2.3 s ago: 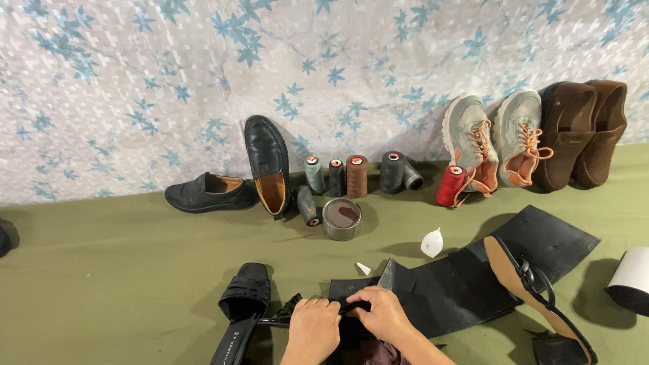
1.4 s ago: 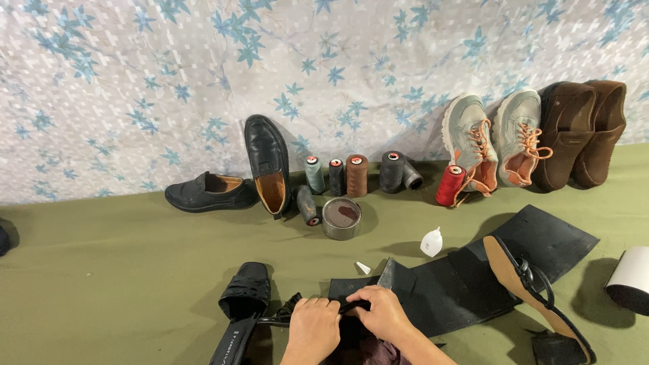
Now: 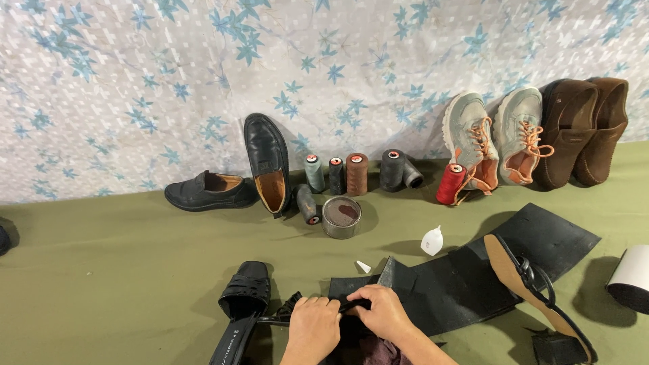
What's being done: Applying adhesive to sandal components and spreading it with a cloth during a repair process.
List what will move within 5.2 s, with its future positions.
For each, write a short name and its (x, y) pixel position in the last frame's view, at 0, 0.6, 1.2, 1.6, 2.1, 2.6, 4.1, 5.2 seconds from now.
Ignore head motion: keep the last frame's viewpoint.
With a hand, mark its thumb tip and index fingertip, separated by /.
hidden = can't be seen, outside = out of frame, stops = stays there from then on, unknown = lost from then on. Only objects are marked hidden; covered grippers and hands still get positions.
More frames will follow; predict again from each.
left hand: (338, 315)/(332, 316) (329, 319)/(335, 315) (331, 322)/(336, 316) (332, 321)/(337, 314) (340, 314)/(345, 303) (355, 307)/(348, 311) (352, 306)/(347, 311) (351, 301)/(346, 315)
right hand: (350, 308)/(348, 300) (349, 315)/(343, 306) (350, 314)/(350, 314) (351, 311)/(346, 299) (361, 303)/(352, 298) (367, 304)/(357, 293) stops

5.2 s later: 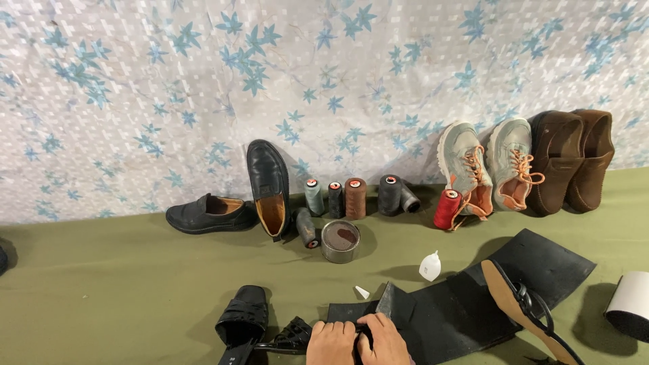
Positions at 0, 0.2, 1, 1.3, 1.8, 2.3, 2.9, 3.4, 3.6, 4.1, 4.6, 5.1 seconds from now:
glossy black heeled slide sandal: (322, 339) (322, 338) (321, 338) (321, 339) (321, 339) (321, 338) (322, 339) (321, 340) (321, 341) (323, 343) (312, 343) (303, 364)
left hand: (350, 329)/(345, 343) (352, 328)/(345, 340) (355, 328)/(345, 341) (356, 328)/(345, 341) (354, 329)/(346, 341) (355, 329)/(346, 341) (354, 329)/(346, 342) (352, 330)/(345, 342) (356, 332)/(347, 343) (292, 339)/(270, 316) outside/(263, 352) outside/(294, 343)
right hand: (363, 331)/(358, 325) (364, 332)/(358, 324) (363, 332)/(358, 325) (364, 333)/(358, 325) (363, 333)/(357, 325) (364, 333)/(358, 325) (364, 333)/(358, 325) (364, 333)/(358, 326) (364, 336)/(359, 327) (365, 343)/(362, 327) (341, 346)/(334, 332) outside/(325, 358)

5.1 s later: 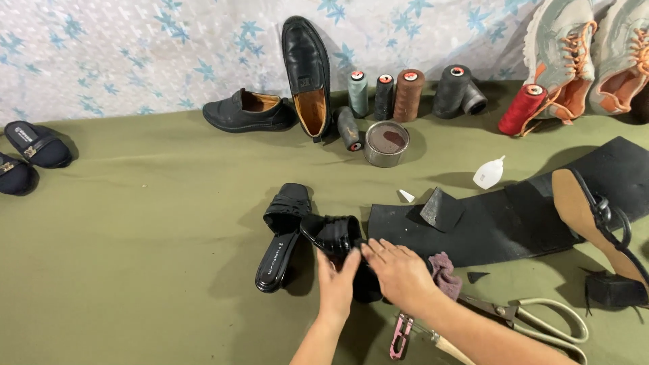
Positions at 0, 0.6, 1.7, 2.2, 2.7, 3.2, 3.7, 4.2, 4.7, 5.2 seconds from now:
glossy black heeled slide sandal: (345, 248) (365, 272) (390, 303) (399, 297) (404, 307) (409, 318) (417, 310) (416, 313) (399, 301) (396, 296)
left hand: (355, 251)/(337, 231) (362, 257)/(360, 251) (409, 304)/(411, 329) (361, 306)/(390, 318) unknown
right hand: (381, 268)/(365, 246) (377, 299)/(378, 257) (397, 270)/(392, 232) (413, 290)/(415, 235) (392, 329)/(381, 256) (413, 272)/(410, 241) (439, 237)/(426, 231) (408, 253)/(406, 217) (404, 258)/(407, 217) (406, 276)/(412, 233)

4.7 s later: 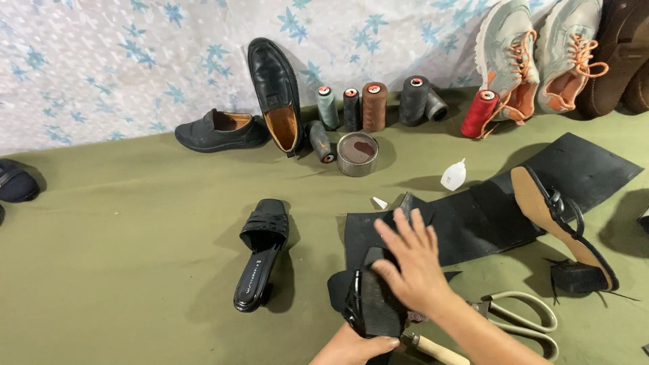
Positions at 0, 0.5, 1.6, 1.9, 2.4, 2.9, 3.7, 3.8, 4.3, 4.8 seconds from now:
glossy black heeled slide sandal: (376, 307) (371, 303) (381, 284) (375, 296) (343, 318) (292, 311) (336, 308) (339, 308) (345, 305) (346, 320)
small rounded black rubber sole patch: (341, 289) (341, 289) hidden hidden hidden (342, 292) (414, 252) (414, 252) (429, 265) (434, 283)
left hand: (397, 332)/(390, 294) (388, 339)/(389, 299) (386, 303)/(361, 247) (360, 289)/(360, 265) (329, 287)/(328, 275) (274, 266)/(278, 260) (324, 259)/(324, 266) (327, 258)/(325, 267) (370, 294)/(338, 258) (370, 299)/(345, 259)
right hand: (376, 264)/(377, 224) (380, 282)/(383, 239) (383, 300)/(377, 284) (379, 299)/(373, 295) (365, 346)/(363, 324) (344, 324)/(340, 279) (408, 268)/(415, 236) (407, 269)/(416, 236) (420, 285)/(422, 257) (421, 289)/(427, 268)

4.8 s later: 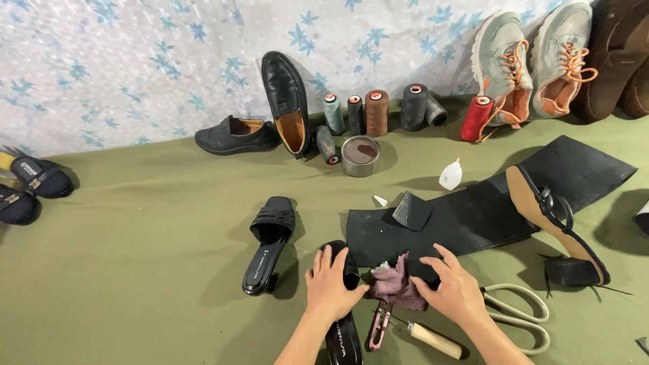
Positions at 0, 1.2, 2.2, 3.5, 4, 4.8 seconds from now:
glossy black heeled slide sandal: (343, 306) (333, 306) (334, 276) (336, 264) (341, 263) (342, 259)
purple cloth: (398, 284) (398, 284) (386, 277) (330, 234) (341, 221) (349, 197)
left hand: (366, 286)/(344, 250) (305, 273)/(323, 260) (313, 248)/(342, 237) (318, 238)/(339, 229) (326, 235)/(344, 231) (329, 233)/(351, 230)
right hand: (416, 282)/(422, 261) (414, 286)/(423, 264) (394, 296)/(390, 279) (335, 245)/(332, 237) (348, 233)/(345, 228) (353, 211)/(348, 211)

